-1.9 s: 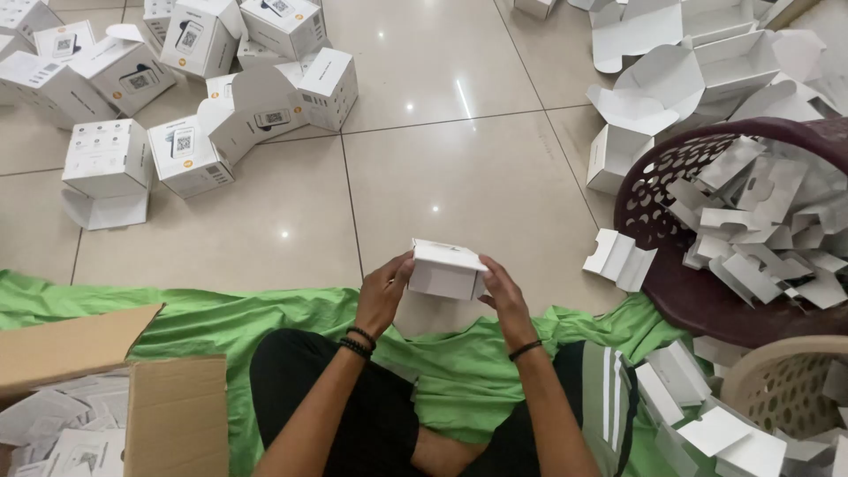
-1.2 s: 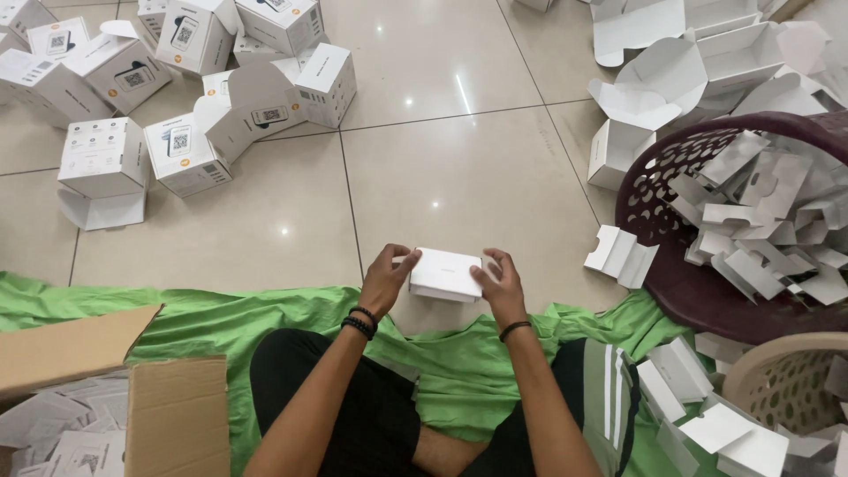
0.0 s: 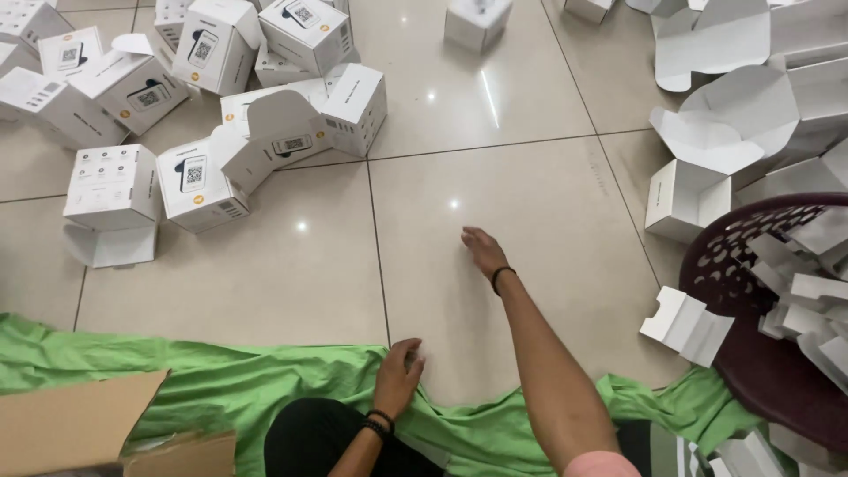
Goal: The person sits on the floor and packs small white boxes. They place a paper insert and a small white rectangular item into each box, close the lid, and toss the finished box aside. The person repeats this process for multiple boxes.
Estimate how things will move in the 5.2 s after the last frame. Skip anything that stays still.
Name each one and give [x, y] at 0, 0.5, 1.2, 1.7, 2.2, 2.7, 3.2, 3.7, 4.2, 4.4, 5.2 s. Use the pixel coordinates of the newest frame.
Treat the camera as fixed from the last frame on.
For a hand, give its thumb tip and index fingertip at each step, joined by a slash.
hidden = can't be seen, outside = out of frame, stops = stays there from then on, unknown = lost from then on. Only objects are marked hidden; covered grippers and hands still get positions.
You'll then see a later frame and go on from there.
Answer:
white printed product box: [688, 199] [688, 199] [558, 257] [496, 331] stops
left hand: [421, 359]/[416, 342] [470, 331]/[469, 311] [483, 320]/[476, 294] [396, 402]/[383, 375] [334, 464]/[318, 439] outside outside outside outside outside outside
right hand: [461, 236]/[463, 231] [588, 242]/[604, 221] [511, 306]/[526, 284] [415, 399]/[421, 360] [348, 463]/[339, 423] outside outside outside outside [423, 460]/[417, 437] outside

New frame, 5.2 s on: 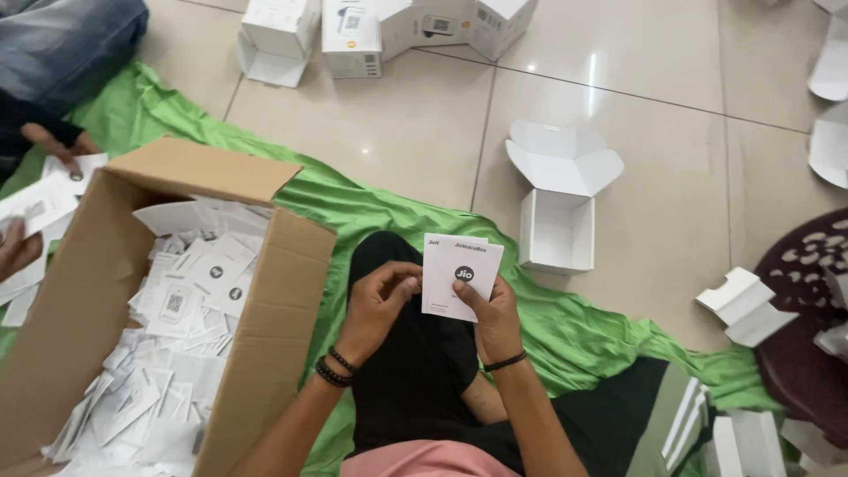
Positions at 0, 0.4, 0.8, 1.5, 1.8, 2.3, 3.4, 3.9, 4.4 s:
Jio logo leaflet: [462, 278] [341, 270] [346, 269] [540, 259] [574, 220] [605, 230] hidden hidden hidden
QR code leaflet: [432, 262] [318, 271] [329, 274] [518, 236] [550, 212] hidden hidden hidden hidden
folded white cardboard insert: [746, 306] [746, 306] [746, 306] [746, 306] [746, 306] [777, 301] [612, 224] [589, 232] [620, 258]
left hand: [415, 283]/[422, 276] [196, 252]/[195, 248] [195, 242]/[185, 233] [508, 255]/[510, 251] [546, 267]/[545, 257] [645, 330]/[649, 321] [602, 217]/[598, 194] [556, 212]/[567, 206] [731, 388]/[742, 374]
right hand: [459, 284]/[462, 270] [349, 280]/[351, 267] [358, 280]/[358, 267] [530, 262]/[531, 255] [564, 222]/[586, 209] [745, 295]/[776, 292] [603, 258]/[597, 247] [555, 280]/[566, 264] [708, 393]/[712, 381]

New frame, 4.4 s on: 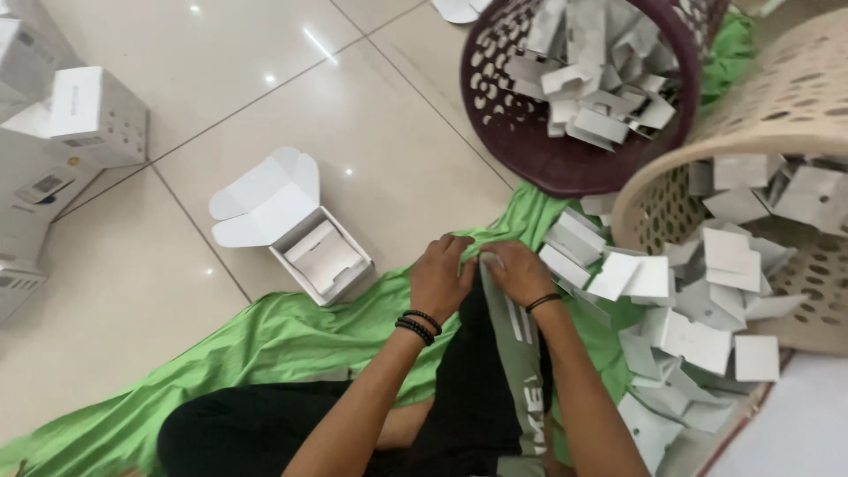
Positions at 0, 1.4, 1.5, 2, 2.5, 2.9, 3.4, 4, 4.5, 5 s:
white printed product box: [322, 256] [322, 256] [322, 256] [336, 242] [331, 242] [333, 242] [339, 246] [343, 267] [342, 286] [339, 289]
white cardboard tray insert: hidden [327, 220] [320, 224] [324, 233] [326, 244] [332, 238] [331, 231] [336, 252] [336, 276] [325, 281]
left hand: [473, 259]/[471, 242] [323, 241]/[290, 210] [314, 246]/[278, 215] [323, 265]/[284, 226] [313, 279]/[285, 240] [317, 261]/[310, 221] [313, 256]/[314, 218] [353, 276]/[325, 246] [361, 288]/[332, 252] [358, 289]/[330, 257]
right hand: [487, 260]/[484, 248] [341, 199]/[344, 165] [327, 209]/[330, 177] [346, 231]/[344, 201] [351, 250]/[347, 212] [357, 257]/[351, 215] [359, 262]/[354, 214] [368, 285]/[360, 237] [369, 311]/[364, 258] [368, 308]/[360, 266]

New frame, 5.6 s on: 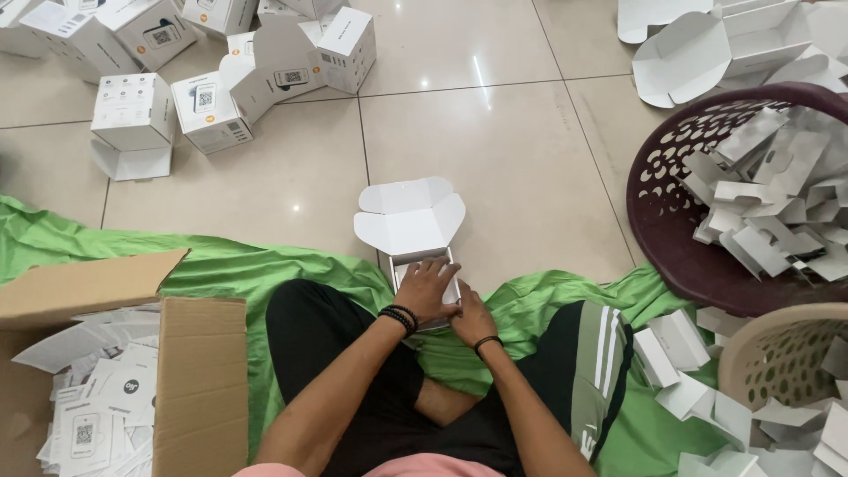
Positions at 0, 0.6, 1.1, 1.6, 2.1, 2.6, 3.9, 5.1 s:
white printed product box: [425, 285] [419, 292] [430, 294] [440, 287] [443, 280] [441, 266] [441, 267] [453, 257]
white cardboard tray insert: [427, 278] [419, 282] [434, 277] [448, 272] [448, 266] [443, 254] hidden hidden
left hand: [457, 309]/[456, 264] [443, 300]/[439, 282] [432, 297]/[447, 276] [440, 281]/[457, 259] [443, 277]/[453, 258] [392, 171]/[422, 190] [417, 266]/[420, 250] [432, 263]/[419, 239]
right hand: [455, 310]/[460, 276] [451, 316]/[453, 288] [455, 327]/[465, 305] [459, 321]/[466, 298] [461, 282]/[484, 262] [519, 183]/[488, 187] [463, 272]/[465, 251] [478, 259]/[484, 245]

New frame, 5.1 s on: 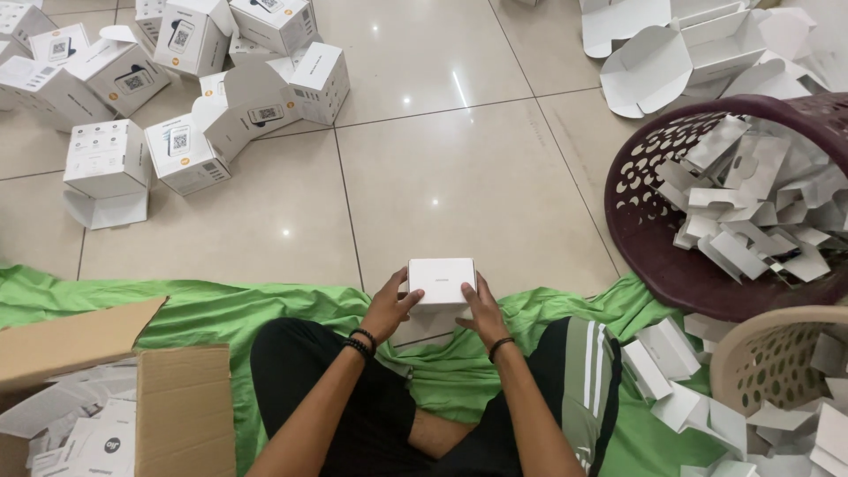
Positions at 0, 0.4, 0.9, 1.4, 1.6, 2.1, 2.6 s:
white printed product box: [441, 284] [442, 255] [421, 88] hidden hidden hidden hidden
left hand: [421, 291]/[407, 268] [408, 316]/[399, 286] [400, 318]/[397, 299] [401, 308]/[398, 290] [432, 227]/[430, 208] [507, 71]/[497, 57] [480, 138]/[471, 121]
right hand: [465, 284]/[471, 269] [472, 306]/[488, 292] [445, 167]/[437, 167] [419, 292]/[430, 263] [413, 290]/[424, 260] unknown

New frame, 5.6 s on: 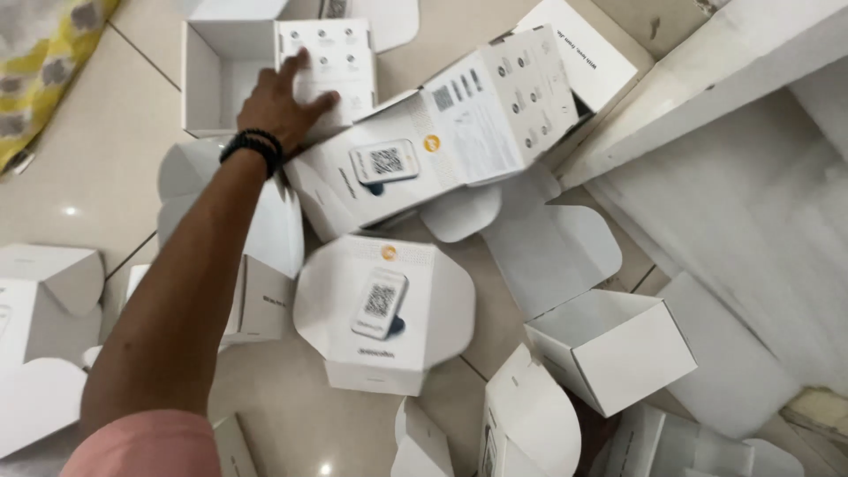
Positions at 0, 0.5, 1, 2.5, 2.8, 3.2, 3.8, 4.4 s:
open white box: [228, 80] [274, 437] hidden hidden hidden hidden hidden hidden
open white box with icons: [326, 69] [336, 445] [336, 445] hidden hidden hidden hidden hidden
open white box with icons: [504, 106] [504, 106] [423, 179] outside hidden hidden hidden hidden
white box with slogan: [583, 50] [583, 50] [389, 85] outside hidden hidden hidden hidden
open white box with icons: hidden hidden hidden outside [49, 343] [211, 383] outside outside
left hand: [331, 104]/[297, 61] [372, 459]/[357, 429] [401, 128]/[365, 56] outside outside outside outside/[298, 402] outside

